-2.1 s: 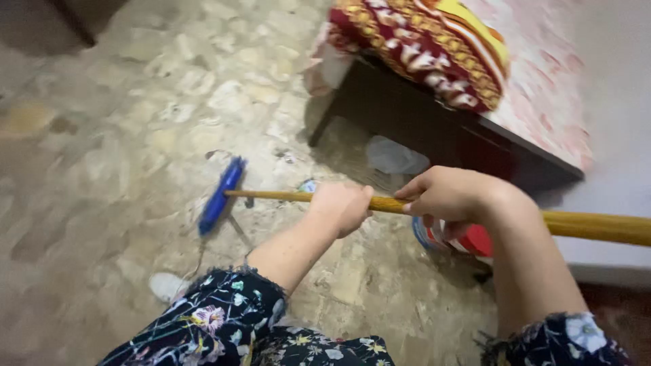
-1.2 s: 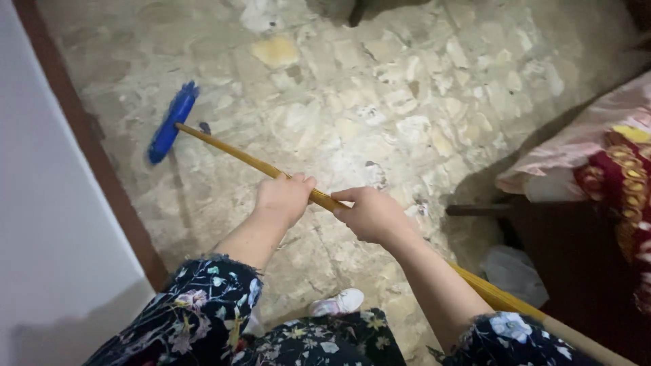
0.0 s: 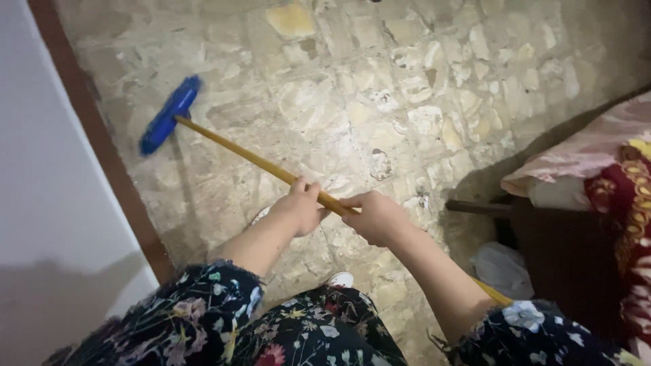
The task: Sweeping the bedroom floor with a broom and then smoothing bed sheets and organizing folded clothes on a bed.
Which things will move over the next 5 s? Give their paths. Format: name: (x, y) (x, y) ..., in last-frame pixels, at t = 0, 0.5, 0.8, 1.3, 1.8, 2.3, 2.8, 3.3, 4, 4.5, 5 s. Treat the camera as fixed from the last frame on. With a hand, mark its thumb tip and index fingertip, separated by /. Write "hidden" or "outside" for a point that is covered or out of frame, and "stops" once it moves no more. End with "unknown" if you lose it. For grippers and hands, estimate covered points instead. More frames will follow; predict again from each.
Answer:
blue broom with wooden handle: (280, 174) (392, 254) (453, 297) (527, 362) outside (478, 328) (413, 301) (360, 271) (395, 248) (391, 235) (388, 195)
left hand: (327, 212)/(317, 186) (423, 285)/(411, 249) (482, 331)/(470, 292) outside outside (503, 342)/(507, 339) (450, 319)/(453, 310) (407, 279)/(409, 272) (363, 229)/(365, 214) (368, 222)/(355, 206) (369, 187)/(355, 171)
right hand: (346, 220)/(341, 206) (464, 309)/(451, 286) outside/(514, 342) outside outside outside outside/(497, 345) (479, 344)/(456, 305) (460, 321)/(476, 228) (449, 278)/(430, 265) (451, 218)/(431, 211)

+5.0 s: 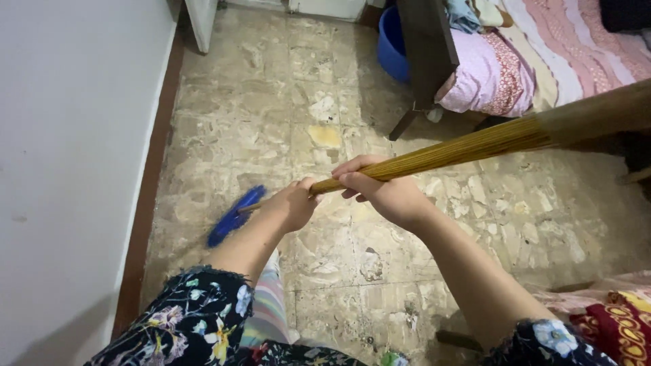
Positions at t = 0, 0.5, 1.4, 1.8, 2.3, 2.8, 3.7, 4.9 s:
blue broom with wooden handle: (323, 187) (324, 149) (316, 226) (342, 257) (376, 293) (380, 295) (382, 291) (268, 171)
left hand: (319, 196)/(315, 188) (321, 160)/(315, 155) (358, 240)/(351, 231) (374, 270)/(366, 255) (404, 313)/(387, 284) (411, 317)/(401, 288) (411, 316)/(402, 285) (296, 192)/(300, 189)
right hand: (345, 178)/(338, 179) (339, 122)/(340, 132) (382, 242)/(381, 244) (411, 281)/(408, 279) (437, 323)/(426, 312) (443, 324)/(439, 320) (447, 322)/(439, 314) (308, 196)/(307, 188)

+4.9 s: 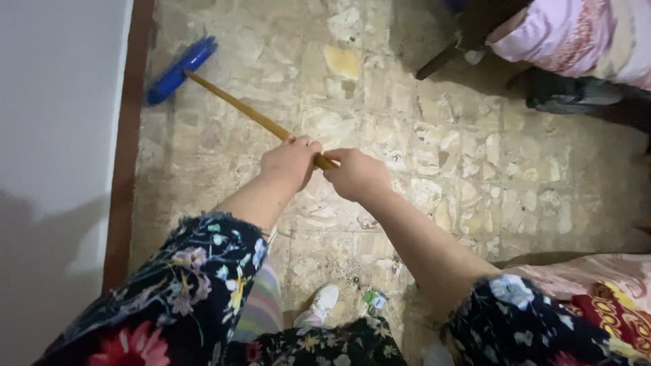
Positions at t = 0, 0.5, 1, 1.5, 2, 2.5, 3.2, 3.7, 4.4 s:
blue broom with wooden handle: (277, 130) (266, 154) (279, 262) outside outside outside (246, 355) outside outside
left hand: (309, 160)/(314, 156) (305, 186)/(307, 179) (318, 284)/(317, 275) outside outside outside (297, 355)/(292, 340) outside outside
right hand: (326, 174)/(324, 160) (320, 196)/(306, 185) (341, 310)/(318, 295) outside outside outside outside outside outside

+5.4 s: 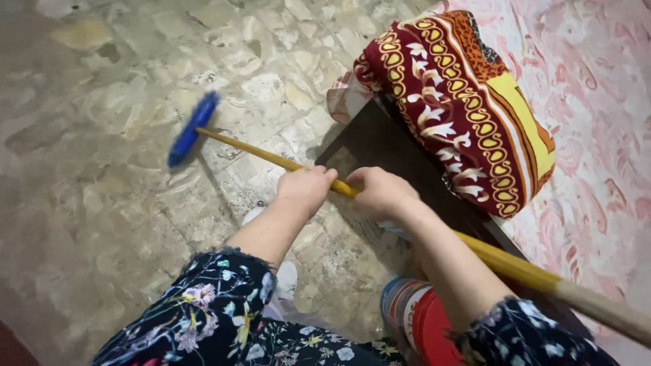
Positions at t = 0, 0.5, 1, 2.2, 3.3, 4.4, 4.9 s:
blue broom with wooden handle: (287, 164) (278, 121) (299, 175) outside (354, 325) outside outside
green and white crumpled wrapper: (285, 210) (285, 210) (285, 210) (285, 210) (285, 210) (278, 263) (241, 324)
left hand: (323, 182)/(327, 181) (307, 169)/(307, 149) (323, 228)/(326, 205) outside outside/(359, 360) outside outside
right hand: (356, 210)/(348, 181) (310, 170)/(313, 156) (328, 228)/(330, 214) outside outside outside outside

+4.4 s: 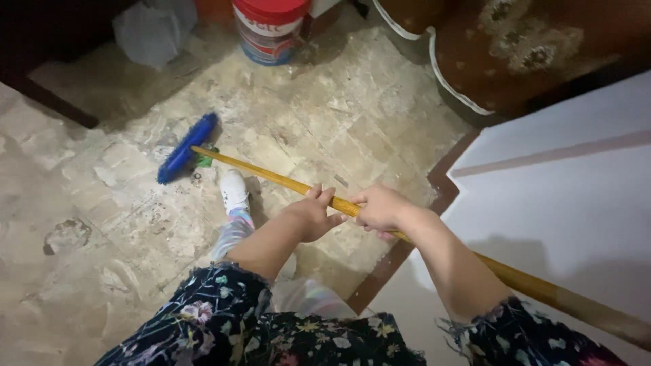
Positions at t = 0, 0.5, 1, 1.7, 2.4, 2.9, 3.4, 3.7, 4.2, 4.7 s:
blue broom with wooden handle: (297, 187) (365, 219) (359, 197) (274, 47) (270, 23) (290, 93) (327, 194) (354, 242) (402, 214) (432, 80)
green and white crumpled wrapper: (205, 158) (275, 205) (277, 182) (277, 182) (277, 182) (277, 182) (277, 182) (296, 204) (288, 195) (288, 195)
left hand: (343, 219)/(329, 187) (414, 250)/(399, 213) (416, 215)/(419, 210) (312, 74)/(313, 71) (295, 58)/(298, 56) (310, 135)/(317, 135) (344, 239)/(352, 229) (370, 281)/(383, 282) (439, 262)/(451, 259) (443, 129)/(450, 127)
right hand: (359, 222)/(342, 203) (444, 261)/(422, 246) (486, 243)/(460, 229) (343, 90)/(333, 77) (310, 54)/(304, 51) (338, 140)/(329, 144) (382, 266)/(370, 265) (419, 335)/(400, 321) (513, 329)/(481, 292) (485, 137)/(475, 125)

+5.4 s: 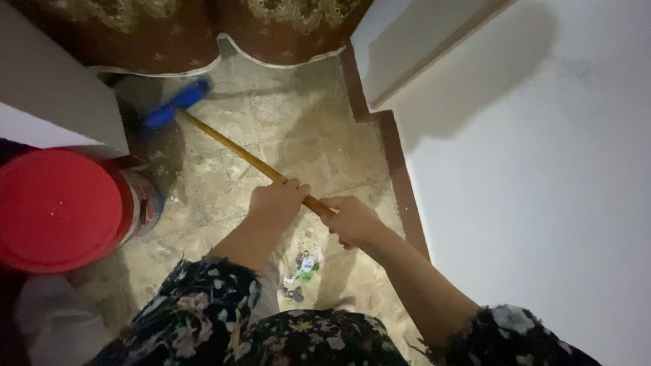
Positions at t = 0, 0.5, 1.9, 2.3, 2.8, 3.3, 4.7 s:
blue broom with wooden handle: (271, 173) (277, 208) outside (435, 342) (345, 172) (314, 136) outside
left hand: (293, 203)/(301, 194) (305, 234)/(307, 232) outside (471, 358)/(473, 356) (361, 208)/(367, 207) (323, 198)/(326, 160) outside
right hand: (324, 216)/(316, 204) (327, 256)/(322, 238) outside outside (404, 262)/(392, 225) (343, 196)/(337, 175) outside

